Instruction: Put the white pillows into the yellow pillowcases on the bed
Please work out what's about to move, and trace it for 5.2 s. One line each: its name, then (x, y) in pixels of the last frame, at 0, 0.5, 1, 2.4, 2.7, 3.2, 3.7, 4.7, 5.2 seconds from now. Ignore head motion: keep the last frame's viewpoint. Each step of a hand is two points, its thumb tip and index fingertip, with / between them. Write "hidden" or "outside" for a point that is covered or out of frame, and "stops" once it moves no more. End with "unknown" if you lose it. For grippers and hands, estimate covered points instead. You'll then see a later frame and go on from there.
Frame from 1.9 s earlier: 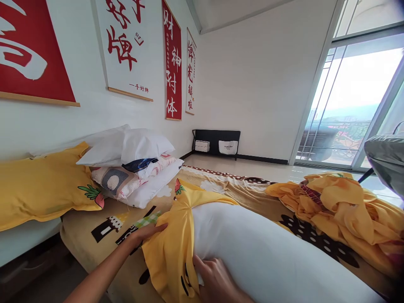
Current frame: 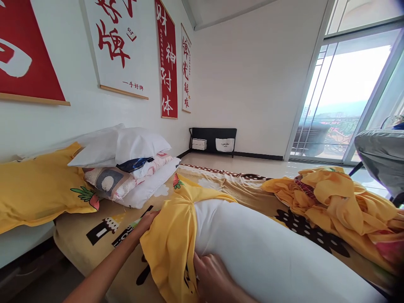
white pillow with a dark stripe: (275, 252) (271, 255) (273, 252) (257, 246) stops
yellow pillowcase with carrot print: (175, 233) (171, 235) (170, 234) hidden (172, 227) (167, 230) (169, 231) (165, 231) (167, 227)
left hand: (163, 209)/(164, 217) (155, 223)/(145, 224) (156, 216)/(150, 222) unknown
right hand: (198, 280)/(190, 267) (198, 284)/(190, 270) (202, 283)/(189, 266) (193, 245)/(188, 244) (199, 250)/(193, 243) (193, 252)/(189, 251) (196, 250)/(191, 250) (186, 257)/(184, 256) (190, 260)/(187, 250)

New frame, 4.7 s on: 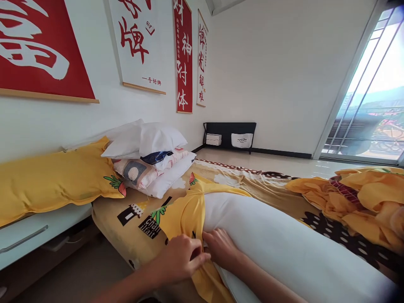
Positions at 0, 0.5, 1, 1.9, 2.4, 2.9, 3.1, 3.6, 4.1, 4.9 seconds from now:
white pillow with a dark stripe: (287, 248) (288, 246) (295, 249) (281, 249) (297, 245) (379, 273) (391, 273) outside (391, 253) (397, 255)
yellow pillowcase with carrot print: (189, 221) (190, 217) (193, 224) (199, 223) (196, 208) (219, 184) (207, 183) (219, 186) (224, 186) (224, 185)
left hand: (209, 253)/(199, 262) (207, 244)/(199, 241) (225, 246)/(213, 249) (229, 278)/(225, 280) (235, 270)/(229, 277) (246, 221)/(247, 208) (247, 193)/(247, 178) (283, 184)/(286, 180) (283, 197)/(289, 192) (283, 198)/(289, 193)
right hand: (208, 247)/(205, 246) (213, 250)/(209, 241) (224, 251)/(210, 229) (254, 203)/(261, 209) (264, 185)/(271, 189) (274, 202)/(278, 197) (272, 209)/(274, 191) (277, 209)/(273, 208) (287, 201)/(281, 203) (286, 201)/(280, 203)

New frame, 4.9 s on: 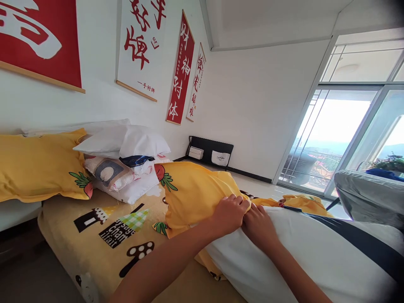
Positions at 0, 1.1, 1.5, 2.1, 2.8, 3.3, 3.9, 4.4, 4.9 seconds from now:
white pillow with a dark stripe: (303, 257) (303, 259) (305, 259) (307, 269) (298, 270) (270, 256) (264, 250) (262, 251) (259, 251)
yellow pillowcase with carrot print: (197, 195) (198, 195) (197, 195) (191, 193) (183, 195) (191, 206) (194, 202) (196, 202) (195, 213)
left hand: (240, 210)/(245, 206) (241, 209)/(245, 207) (240, 210)/(244, 206) (222, 190)/(227, 185) (224, 199)/(219, 190) (197, 216)/(206, 205) (162, 178)/(163, 169) (170, 184)/(166, 182) (173, 188)/(176, 182)
right hand: (243, 213)/(239, 215) (242, 214)/(239, 215) (242, 214)/(239, 215) (238, 221)/(230, 208) (244, 228)/(237, 207) (208, 186)/(206, 186) (224, 176)/(222, 180) (233, 175)/(236, 183) (227, 199)/(223, 197)

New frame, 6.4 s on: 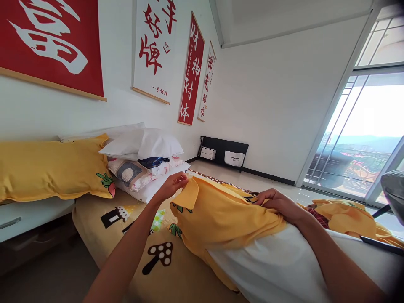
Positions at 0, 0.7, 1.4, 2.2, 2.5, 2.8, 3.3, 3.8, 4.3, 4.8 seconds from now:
white pillow with a dark stripe: (294, 268) (302, 270) (314, 258) (326, 258) (325, 257) (324, 264) (340, 265) (337, 267) (334, 261) (336, 259)
yellow pillowcase with carrot print: (221, 221) (224, 225) (217, 222) (215, 229) (215, 230) (218, 229) (221, 233) (219, 238) (217, 233) (219, 233)
left hand: (189, 180)/(185, 184) (198, 174)/(194, 177) (197, 175)/(193, 176) (206, 189)/(203, 191) (203, 182)/(200, 188) (210, 183)/(201, 188) (214, 190)/(208, 193) (216, 186)/(212, 191) (214, 196)/(224, 191) (211, 190)/(206, 197)
right hand: (260, 205)/(259, 204) (270, 216)/(264, 216) (216, 176)/(214, 181) (235, 198)/(233, 195) (232, 205)/(229, 209) (262, 205)/(262, 215) (240, 216)/(240, 220) (236, 216)/(237, 223) (251, 213)/(245, 212) (250, 211)/(251, 215)

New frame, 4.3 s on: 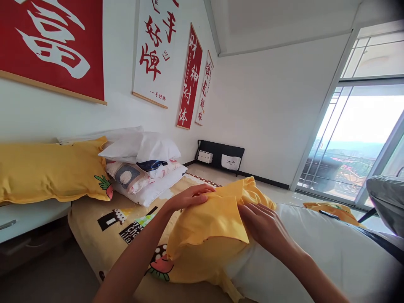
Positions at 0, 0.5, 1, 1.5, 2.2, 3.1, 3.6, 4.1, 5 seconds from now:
white pillow with a dark stripe: (309, 252) (311, 251) (308, 253) (315, 256) (311, 271) (312, 273) (319, 281) (319, 284) (319, 296)
yellow pillowcase with carrot print: (211, 231) (212, 232) (213, 230) (215, 234) (216, 239) (217, 234) (217, 237) (212, 216) (222, 219)
left hand: (209, 198)/(218, 193) (206, 192)/(201, 199) (206, 189)/(201, 194) (219, 204)/(211, 210) (216, 199)/(213, 201) (207, 212)/(208, 214) (182, 237)/(182, 247) (176, 191)/(165, 196) (183, 187)/(183, 181)
right hand: (242, 213)/(237, 213) (241, 212)/(242, 215) (245, 218)/(246, 225) (254, 222)/(251, 220) (245, 200)/(237, 204) (244, 188)/(242, 193) (249, 202)/(237, 194) (268, 174)/(288, 188) (297, 192)/(303, 197)

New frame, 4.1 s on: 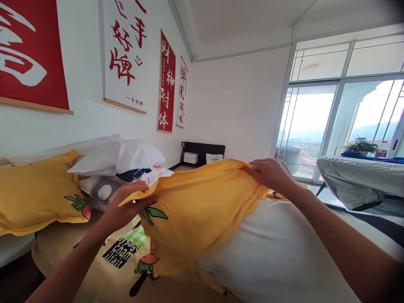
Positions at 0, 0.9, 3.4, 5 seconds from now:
white pillow with a dark stripe: (281, 252) (285, 263) (302, 270) (260, 257)
yellow pillowcase with carrot print: (196, 215) (206, 215) (194, 223) (175, 234)
left hand: (158, 198)/(147, 204) (165, 192)/(166, 186) (156, 186)/(151, 186) (149, 224)/(147, 219)
right hand: (240, 168)/(256, 177) (263, 179)/(268, 183) (288, 190)/(291, 195) outside

